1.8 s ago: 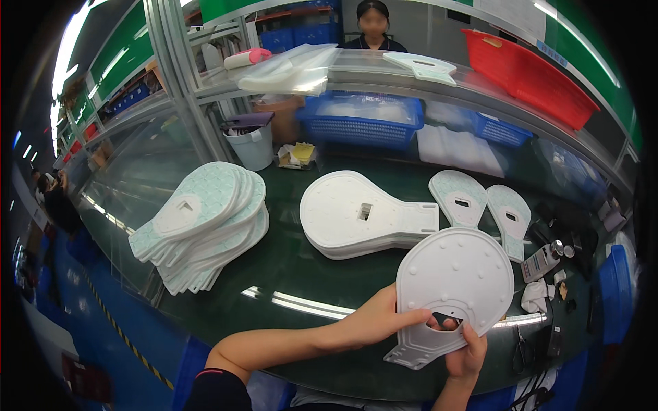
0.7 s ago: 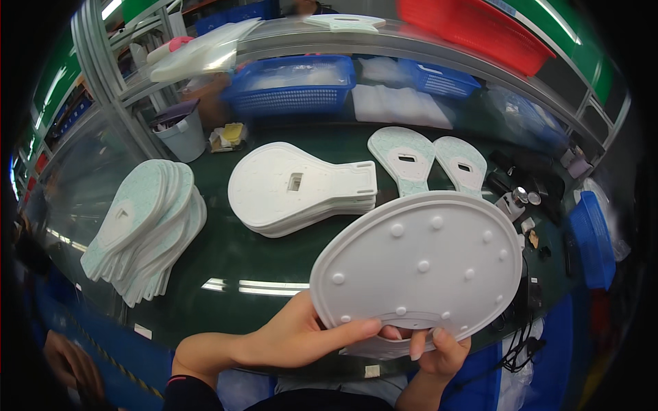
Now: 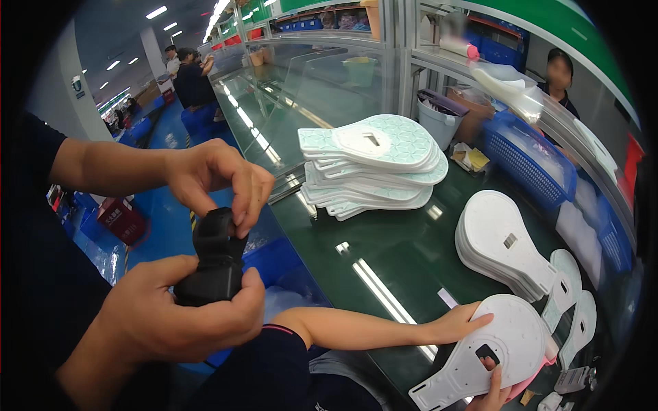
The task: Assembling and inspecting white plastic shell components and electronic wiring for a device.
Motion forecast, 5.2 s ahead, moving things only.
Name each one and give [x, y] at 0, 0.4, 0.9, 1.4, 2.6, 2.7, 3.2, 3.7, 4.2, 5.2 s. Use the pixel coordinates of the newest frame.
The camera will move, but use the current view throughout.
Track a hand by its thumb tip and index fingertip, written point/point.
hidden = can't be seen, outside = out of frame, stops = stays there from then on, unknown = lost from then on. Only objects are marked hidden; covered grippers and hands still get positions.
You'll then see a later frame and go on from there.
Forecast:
white paddle-shaped plastic shell: [493, 347] [485, 348] [466, 354] [467, 352] [460, 347] [463, 350] [462, 351] [461, 351] [460, 353] [458, 359]
left hand: [492, 315]/[494, 312] [486, 293]/[484, 298] [481, 295]/[481, 295] [479, 289]/[477, 294] [470, 294]/[469, 297] [472, 292]/[471, 295] [469, 292]/[468, 296] [465, 293]/[466, 295] [454, 299]/[456, 301] [425, 275]/[425, 278]
right hand: [496, 371]/[497, 360] [489, 368]/[486, 361] [469, 374]/[471, 368] [468, 375]/[473, 367] [458, 370]/[466, 362] [460, 370]/[469, 361] [452, 374]/[463, 362] [454, 373]/[465, 363] stops

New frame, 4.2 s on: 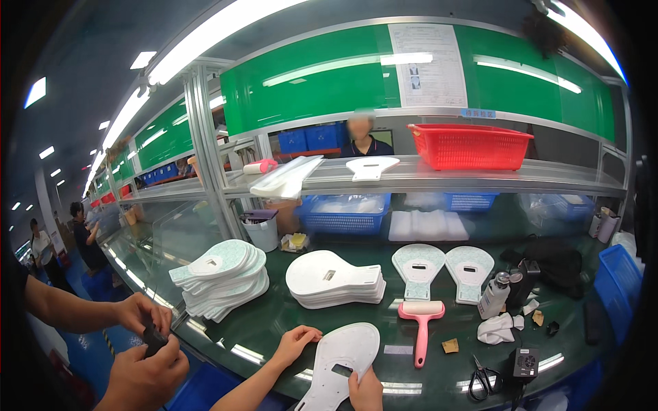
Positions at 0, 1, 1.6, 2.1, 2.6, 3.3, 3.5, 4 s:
white paddle-shaped plastic shell: [344, 361] [341, 364] [345, 365] [346, 360] [337, 372] [344, 366] stops
left hand: [313, 332]/[319, 333] [286, 329]/[289, 332] [291, 340]/[281, 345] [293, 350]/[287, 346] [309, 392]/[309, 381] [214, 372]/[219, 367] [209, 375]/[213, 364] [215, 336]/[220, 331]

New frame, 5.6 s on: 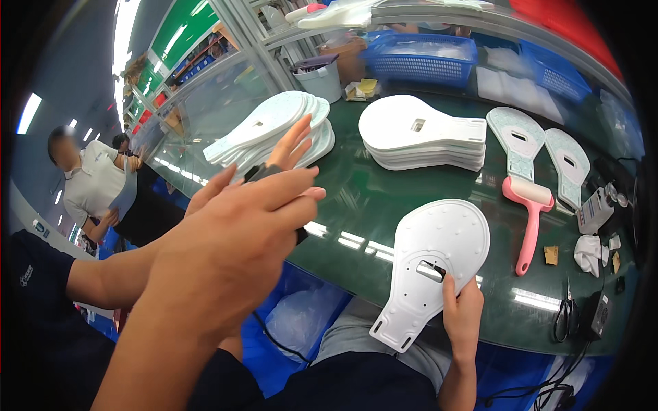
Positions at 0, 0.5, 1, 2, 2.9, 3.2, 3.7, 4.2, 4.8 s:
white paddle-shaped plastic shell: [434, 262] [431, 263] [448, 255] [427, 226] [430, 263] [434, 266] [437, 265] [431, 268] [430, 264]
left hand: [289, 229]/[302, 214] [240, 200]/[233, 158] [249, 162]/[219, 107] [263, 194]/[268, 177] [265, 173]/[269, 157] [286, 197]/[293, 176] [280, 226]/[288, 205] [276, 215]/[280, 194] [305, 169]/[315, 150]
right hand: [452, 277]/[455, 265] [449, 278]/[452, 264] [457, 272]/[460, 260] [449, 282]/[454, 273] [449, 282]/[452, 271] [453, 280]/[451, 271] [455, 280]/[453, 270] [446, 287]/[447, 277] [446, 287]/[447, 276]

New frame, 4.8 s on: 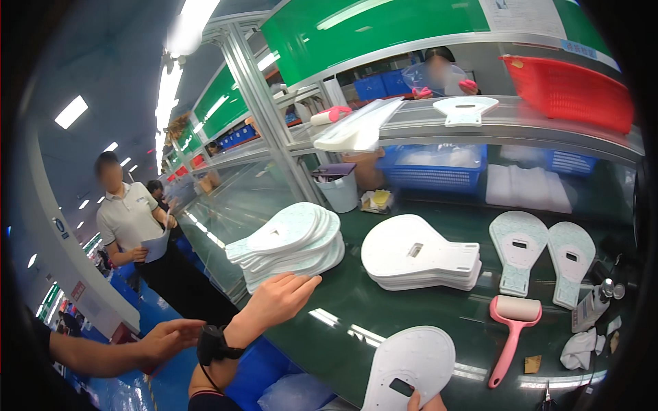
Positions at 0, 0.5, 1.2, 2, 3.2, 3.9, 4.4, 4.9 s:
white paddle-shaped plastic shell: [407, 376] [411, 371] [423, 348] [419, 327] [404, 339] [407, 337] [407, 343] [408, 343]
left hand: [307, 292]/[316, 279] [328, 302]/[336, 292] [357, 314]/[363, 303] [375, 330]/[393, 321] [379, 321]/[383, 308] [381, 318]/[388, 301] [379, 324]/[386, 306] [381, 327]/[388, 313]
right hand: [416, 396]/[422, 386] [418, 397]/[423, 391] [429, 393]/[437, 383] [437, 378]/[440, 364] [469, 386]/[475, 371] outside/[479, 406] [452, 377]/[464, 362] [442, 361]/[462, 343]

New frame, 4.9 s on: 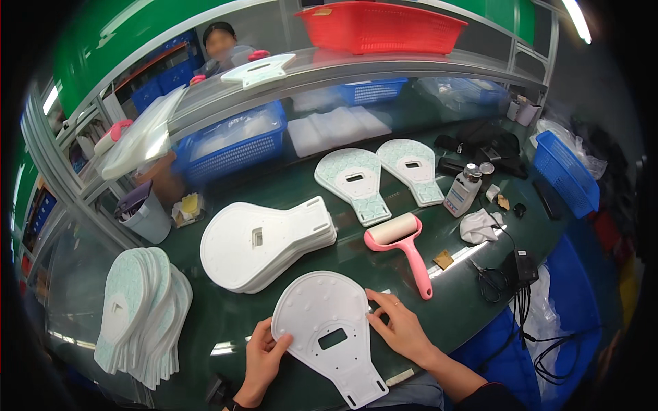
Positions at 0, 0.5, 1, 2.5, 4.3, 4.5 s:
white paddle-shaped plastic shell: [328, 330] [330, 329] [330, 335] [348, 331] [316, 277] [315, 278]
left hand: [291, 336]/[282, 319] [283, 338]/[273, 319] [281, 338]/[271, 319] [311, 344]/[298, 317] [205, 308]/[217, 269] [224, 298]/[227, 256]
right hand: [372, 319]/[373, 293] [368, 315]/[378, 281] [372, 314]/[370, 296] [389, 311]/[388, 300] [443, 263]/[404, 236] [414, 278]/[408, 241]

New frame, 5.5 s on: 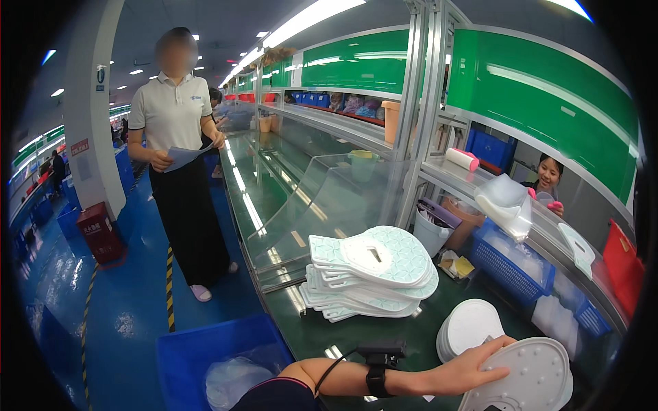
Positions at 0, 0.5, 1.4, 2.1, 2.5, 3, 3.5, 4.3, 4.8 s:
white paddle-shaped plastic shell: [519, 382] [519, 384] [513, 394] [505, 387] [506, 394] [504, 396] [506, 396] [507, 392] [511, 389]
left hand: [507, 369]/[515, 351] [511, 360]/[519, 351] [493, 400]/[508, 381] [476, 396]/[486, 376] [474, 405]/[488, 383] [476, 409]/[490, 386] [481, 410]/[496, 389] [492, 373]/[497, 373] outside/[490, 379]

